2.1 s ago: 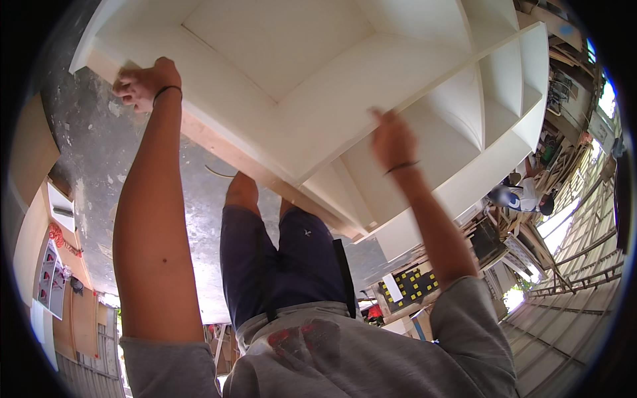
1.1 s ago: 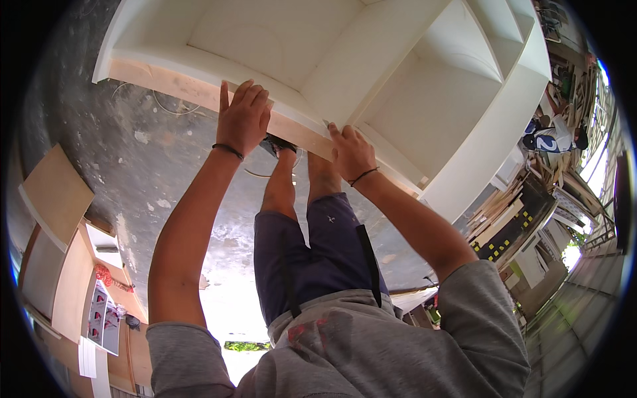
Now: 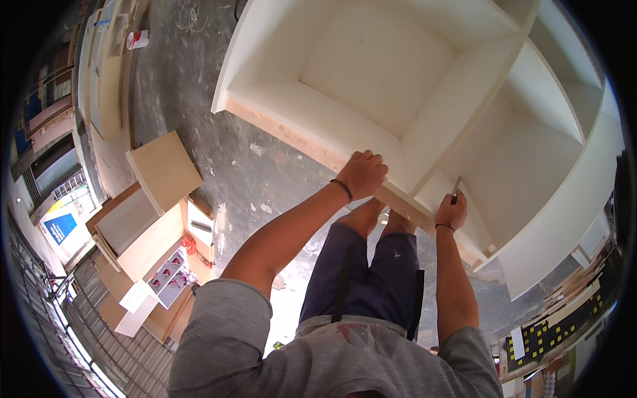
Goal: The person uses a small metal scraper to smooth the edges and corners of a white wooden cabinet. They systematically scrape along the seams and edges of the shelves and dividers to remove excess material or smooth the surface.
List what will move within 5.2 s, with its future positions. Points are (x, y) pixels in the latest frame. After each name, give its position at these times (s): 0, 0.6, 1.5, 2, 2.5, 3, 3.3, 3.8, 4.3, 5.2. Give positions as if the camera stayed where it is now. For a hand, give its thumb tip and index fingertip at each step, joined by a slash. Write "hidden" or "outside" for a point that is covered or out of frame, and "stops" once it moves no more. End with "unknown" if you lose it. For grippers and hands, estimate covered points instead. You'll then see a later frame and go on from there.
small metal scraper: (456, 189) (478, 201) (249, 88) (245, 94) (244, 88) (243, 83) (242, 85) (239, 88) stops
thin strip of edge trim: hidden hidden (303, 89) (295, 79) (292, 75) (293, 74) (292, 76) (293, 77) (293, 76) (286, 82)
left hand: (382, 178)/(380, 174) (316, 144)/(314, 131) (254, 104)/(259, 104) (247, 108)/(252, 110) (243, 107)/(247, 108) (245, 107)/(249, 108) (244, 107)/(248, 108) (243, 108)/(248, 109) (243, 107)/(245, 108) (239, 109)/(239, 113)
right hand: (450, 195)/(456, 190) (469, 200)/(475, 199) (254, 94)/(258, 91) (247, 98)/(252, 96) (243, 92)/(248, 86) (240, 89)/(244, 81) (241, 91)/(244, 86) (238, 90)/(239, 91) stops

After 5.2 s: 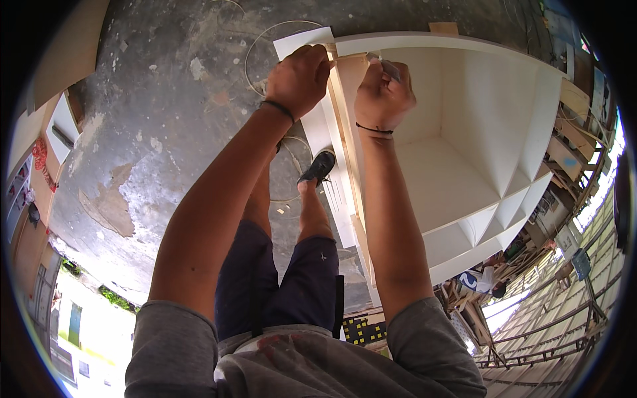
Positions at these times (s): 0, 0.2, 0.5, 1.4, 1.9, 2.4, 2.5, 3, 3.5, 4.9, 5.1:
small metal scraper: (384, 66) (380, 60) (395, 87) (386, 70) (384, 67) (382, 64) (382, 64) (374, 60) (418, 206) (375, 259) (373, 256)
thin strip of edge trim: (346, 57) (297, 46) (194, 85) hidden hidden hidden hidden (234, 1) (234, 1) hidden hidden
left hand: (329, 63)/(321, 65) (280, 53)/(273, 57) (224, 105)/(197, 88) (363, 67)/(349, 39) (360, 66)/(349, 40) (362, 63)/(347, 42) (364, 62)/(348, 42) (349, 65)/(337, 33) (368, 175)/(386, 150) (376, 192)/(381, 188) (456, 79)/(468, 67)
right hand: (379, 63)/(378, 68) (375, 59)/(373, 65) (382, 78)/(381, 85) (378, 67)/(378, 74) (377, 66)/(377, 72) (375, 60)/(376, 62) (376, 60)/(377, 61) (370, 58)/(369, 56) (404, 201)/(412, 198) (372, 260)/(374, 252) (371, 256)/(376, 250)

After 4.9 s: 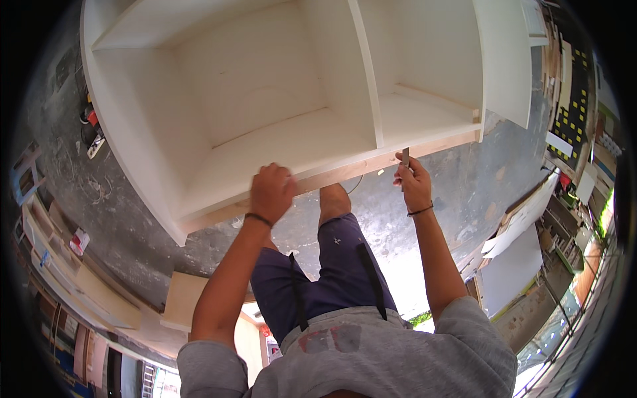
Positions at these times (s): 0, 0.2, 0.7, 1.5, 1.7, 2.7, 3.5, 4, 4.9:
small metal scraper: (405, 159) (399, 161) (381, 142) (254, 179) (376, 144) (336, 147) (214, 211) (381, 145) (386, 146)
left hand: (291, 179)/(287, 174) (160, 148)/(144, 146) (123, 112)/(117, 122) (124, 116)/(115, 127) stops
right hand: (401, 167)/(398, 157) (397, 166)/(395, 154) (389, 154)/(383, 145) (264, 190)/(260, 179) (383, 156)/(375, 145) (333, 164)/(331, 153) (230, 214)/(228, 203) (388, 156)/(382, 147) (394, 156)/(386, 148)

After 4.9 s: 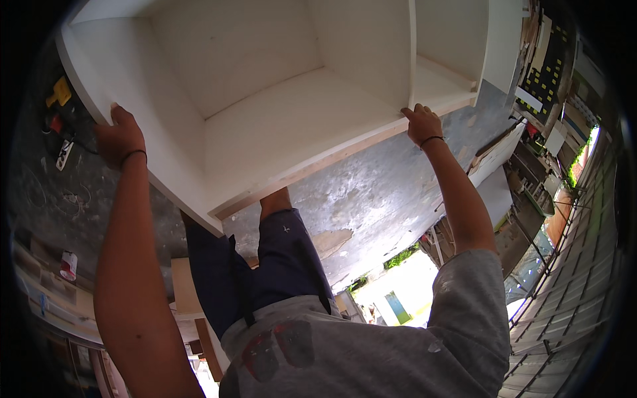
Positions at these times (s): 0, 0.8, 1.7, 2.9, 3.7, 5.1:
small metal scraper: (404, 110) (402, 109) (405, 111) (389, 110) (404, 108) (279, 159)
right hand: (412, 120)/(404, 111) (408, 119)/(399, 111) (407, 124)/(401, 112) (396, 121)/(385, 112) (414, 117)/(404, 110) (293, 169)/(289, 162)

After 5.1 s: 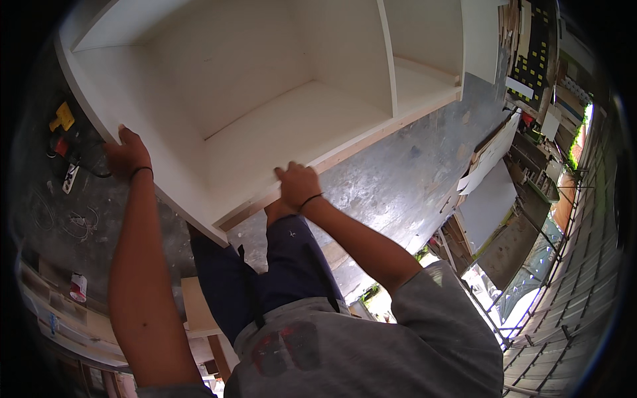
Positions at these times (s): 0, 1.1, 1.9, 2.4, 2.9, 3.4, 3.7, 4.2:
small metal scraper: (278, 171) (258, 186) (365, 206) (398, 117) (340, 138) (377, 119) (386, 116) (368, 122)
left hand: (123, 124)/(115, 143) (123, 124)/(108, 137) (382, 124)/(384, 118) (354, 138)/(355, 136) (306, 165)/(306, 163) (291, 176)/(286, 174) (276, 184)/(270, 181) (127, 106)/(99, 120)
right hand: (291, 179)/(287, 173) (269, 197)/(262, 186) (361, 207)/(362, 201) (400, 131)/(398, 119) (360, 140)/(351, 132) (388, 124)/(380, 119) (386, 127)/(382, 121) (362, 137)/(357, 126)

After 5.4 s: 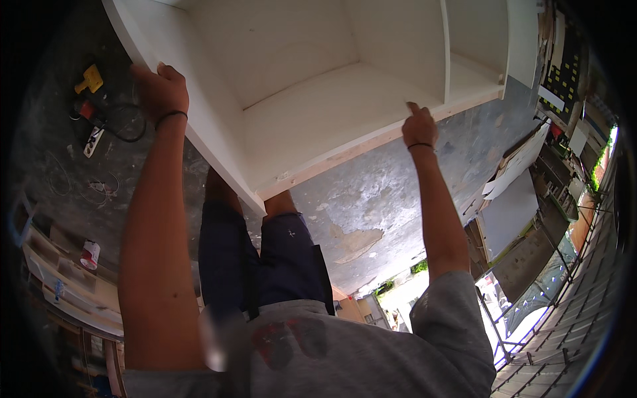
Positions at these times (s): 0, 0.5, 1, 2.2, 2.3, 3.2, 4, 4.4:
small metal scraper: (410, 105) (309, 142) (271, 174) (359, 116) (425, 106) (313, 144) (374, 128) (335, 140)
right hand: (400, 119)/(395, 106) (328, 149)/(320, 138) (294, 172)/(285, 162) (367, 132)/(358, 122) (419, 116)/(413, 107) (326, 156)/(318, 148) (399, 126)/(387, 118) (356, 144)/(345, 134)

